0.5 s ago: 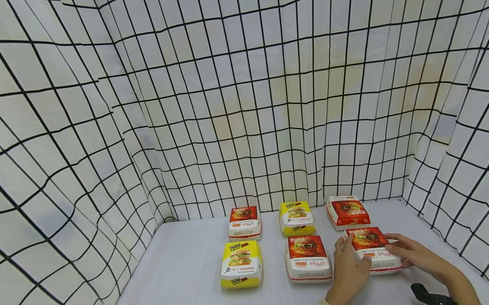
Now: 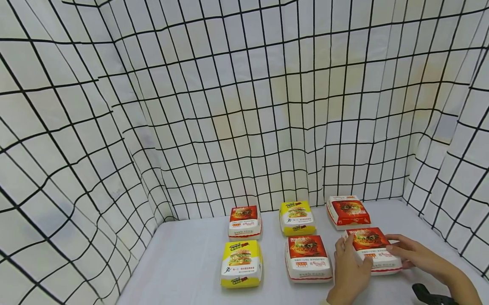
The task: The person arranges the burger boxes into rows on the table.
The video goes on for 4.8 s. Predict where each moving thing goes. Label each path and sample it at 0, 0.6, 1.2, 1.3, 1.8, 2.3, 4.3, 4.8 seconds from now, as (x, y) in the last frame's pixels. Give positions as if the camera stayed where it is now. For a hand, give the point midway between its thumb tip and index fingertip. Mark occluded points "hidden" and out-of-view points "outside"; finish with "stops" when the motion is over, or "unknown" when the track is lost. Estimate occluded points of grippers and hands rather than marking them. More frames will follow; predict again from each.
left hand: (354, 244) (357, 243) (357, 236) (349, 229) (326, 202) (328, 206) (333, 220) unknown
right hand: (375, 239) (379, 237) (380, 226) (378, 223) (358, 214) (348, 208) (348, 208) (347, 212)

